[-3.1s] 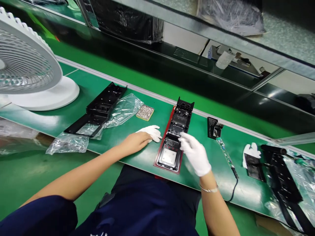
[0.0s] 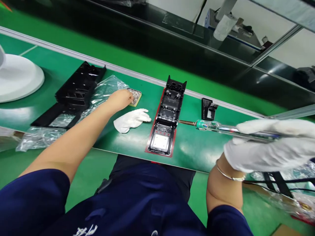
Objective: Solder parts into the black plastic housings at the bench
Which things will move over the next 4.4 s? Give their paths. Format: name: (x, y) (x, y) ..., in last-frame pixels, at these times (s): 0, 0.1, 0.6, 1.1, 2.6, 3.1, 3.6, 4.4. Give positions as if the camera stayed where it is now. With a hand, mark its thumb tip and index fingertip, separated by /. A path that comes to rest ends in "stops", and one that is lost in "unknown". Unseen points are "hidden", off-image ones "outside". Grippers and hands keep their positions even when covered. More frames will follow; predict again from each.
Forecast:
soldering iron with clear green handle: hidden (222, 129) (196, 110) (192, 109) (192, 105) (209, 97) (208, 96) (203, 95)
left hand: (130, 100)/(130, 103) (131, 100)/(129, 103) (130, 100)/(127, 102) (131, 99)/(127, 101) (135, 96)/(133, 94) (158, 124)/(154, 125) (156, 123)/(152, 127) (154, 127)/(154, 125)

